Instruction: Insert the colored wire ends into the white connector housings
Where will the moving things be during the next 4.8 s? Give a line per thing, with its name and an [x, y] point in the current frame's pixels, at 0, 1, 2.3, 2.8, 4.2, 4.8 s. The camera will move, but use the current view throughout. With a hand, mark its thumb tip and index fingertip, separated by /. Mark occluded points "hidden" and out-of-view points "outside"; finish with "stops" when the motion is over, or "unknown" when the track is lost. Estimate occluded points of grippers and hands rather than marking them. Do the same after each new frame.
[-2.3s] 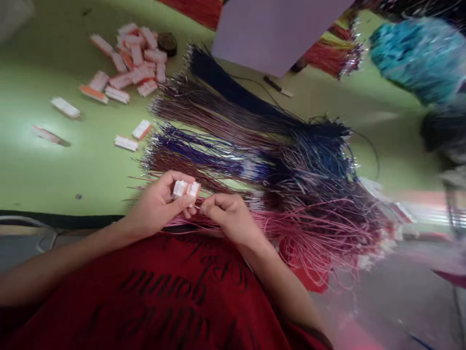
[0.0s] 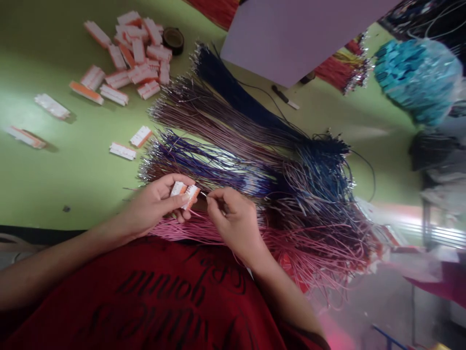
white and orange connector housing: [191, 196] [192, 203] [190, 198] [193, 187] [196, 188] [190, 180]
white and orange connector housing: [178, 190] [180, 196] [180, 191] [181, 180] [184, 183] [178, 176]
pink wire: hidden hidden [238, 248] [232, 242] [231, 234] [228, 223]
purple wire: hidden hidden [256, 187] [208, 185] [205, 181] hidden
left hand: [197, 198]/[189, 185] [200, 206]/[194, 193] [200, 200]/[192, 181] [206, 188]/[193, 175] [207, 190]/[197, 179] [203, 177]/[193, 171]
right hand: [212, 198]/[205, 203] [205, 198]/[199, 206] [259, 187]/[256, 191] [206, 188]/[204, 193] [208, 182]/[204, 191] [230, 145]/[224, 151]

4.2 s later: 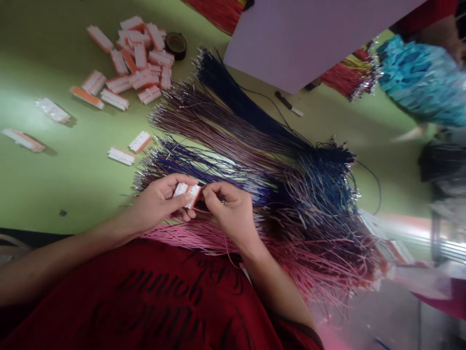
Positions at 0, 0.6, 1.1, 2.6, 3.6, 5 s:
white and orange connector housing: [193, 195] [187, 187] [189, 186] [189, 190] [188, 184] [190, 184]
white and orange connector housing: [181, 191] [175, 182] stops
pink wire: [226, 245] [224, 234] [221, 233] [228, 252] [223, 230] hidden
brown wire: hidden [225, 151] [244, 162] [198, 188] hidden hidden
dark blue wire: hidden hidden hidden hidden [304, 144] [197, 188]
left hand: [203, 199]/[194, 186] [200, 185]/[190, 177] [201, 186]/[191, 177] [198, 188]/[190, 179] [198, 182]/[189, 175] [203, 185]/[190, 177]
right hand: [205, 189]/[201, 198] [230, 151]/[224, 157] [253, 156]/[253, 158] [202, 186]/[197, 199] [316, 129]/[311, 131] [204, 185]/[199, 198]

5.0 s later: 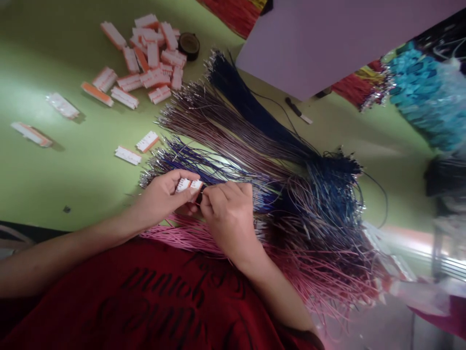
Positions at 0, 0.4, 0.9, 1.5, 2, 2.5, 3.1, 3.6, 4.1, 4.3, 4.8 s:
white and orange connector housing: [196, 188] [193, 190] [193, 189] [193, 188] [193, 187] [195, 187] [196, 188] [218, 187] hidden hidden hidden
white and orange connector housing: [183, 185] [181, 185] [181, 183] [180, 183] [180, 182] [183, 183] [184, 183] [182, 181] [177, 182] [172, 183] [162, 181]
pink wire: hidden [229, 261] [226, 239] [225, 237] [225, 238] [232, 262] [231, 265] hidden hidden hidden hidden
dark blue wire: hidden hidden hidden [267, 127] [251, 145] [207, 192] [202, 192] hidden hidden hidden hidden
left hand: [209, 190]/[196, 180] [205, 190]/[194, 179] [206, 187]/[193, 178] [207, 183]/[196, 179] [208, 185]/[195, 177] [206, 190]/[197, 175] [209, 188]/[198, 177] [203, 183]/[198, 175] [193, 179]/[190, 172] [187, 176]/[185, 171] [167, 182]/[172, 160]
right hand: [210, 189]/[204, 203] [204, 192]/[199, 200] [219, 168]/[214, 181] [274, 132]/[267, 131] [262, 146]/[253, 147] [212, 191]/[206, 198] [204, 191]/[198, 197] [238, 192]/[230, 196] unknown

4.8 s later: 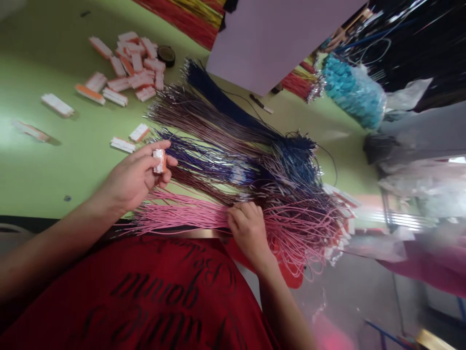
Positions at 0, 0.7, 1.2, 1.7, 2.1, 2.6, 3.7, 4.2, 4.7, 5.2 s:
white and orange connector housing: [159, 160] [178, 174] [179, 174] [181, 178] [179, 179] [181, 186] [186, 171] stops
pink wire: [229, 213] [192, 190] [189, 189] [184, 192] [185, 191] [208, 220] [207, 206] [207, 206] [208, 212] [207, 205]
reddish-brown wire: hidden hidden hidden hidden hidden [221, 190] [197, 170] [193, 172] stops
left hand: [164, 159]/[166, 143] [184, 176]/[180, 163] [186, 176]/[182, 166] [191, 181]/[183, 173] [190, 182]/[180, 174] [191, 191]/[185, 182] [194, 170]/[189, 167] [194, 173]/[188, 169] [196, 178]/[191, 171] [195, 174]/[188, 169]
right hand: [234, 212]/[228, 217] [193, 194]/[188, 200] [195, 189]/[187, 196] [186, 193]/[180, 202] [190, 190]/[184, 198] [222, 185]/[219, 191] [202, 172]/[199, 178] [197, 170]/[190, 178] [198, 174]/[192, 182] [198, 169]/[192, 176]

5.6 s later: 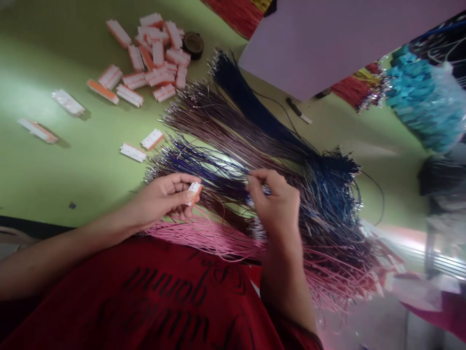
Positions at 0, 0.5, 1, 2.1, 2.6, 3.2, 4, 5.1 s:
white and orange connector housing: [194, 192] [197, 191] [196, 188] [199, 193] [201, 188] [193, 179] [195, 177] [196, 181]
pink wire: [216, 238] [215, 237] [216, 232] [216, 239] [219, 235] [218, 222] [218, 221] [217, 224]
purple wire: [247, 175] [209, 197] [211, 190] [209, 190] [210, 184] hidden hidden hidden
brown wire: hidden hidden hidden hidden hidden [223, 149] [210, 182] [205, 182]
left hand: [204, 195]/[197, 185] [213, 197]/[202, 183] [209, 190]/[202, 180] [208, 201]/[205, 185] [211, 196]/[206, 180] [204, 181]/[196, 170] [203, 178]/[200, 168] [205, 182]/[202, 172]
right hand: [250, 177]/[243, 180] [211, 199]/[203, 204] [218, 193]/[209, 198] [209, 191]/[208, 199] [211, 185]/[211, 194] [225, 150]/[221, 157] [217, 184]/[212, 189] [207, 184]/[204, 193]

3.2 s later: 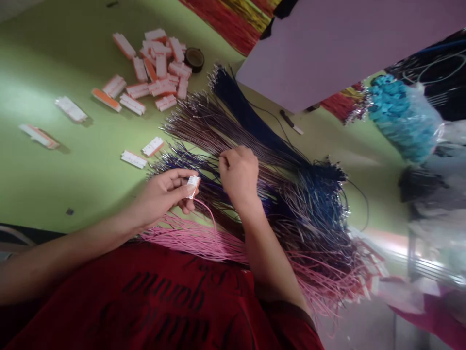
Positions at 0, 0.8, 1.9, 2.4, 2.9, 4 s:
brown wire: [221, 157] [209, 189] [204, 189] [206, 190] hidden hidden
left hand: [203, 189]/[195, 177] [202, 186]/[199, 175] [204, 189]/[201, 179] [211, 197]/[204, 182] [211, 187]/[201, 174] [207, 183]/[197, 172]
right hand: [223, 158]/[219, 164] [215, 191]/[210, 196] [205, 191]/[203, 200] [205, 193]/[205, 199] [226, 169]/[221, 175] [291, 149]/[282, 151]

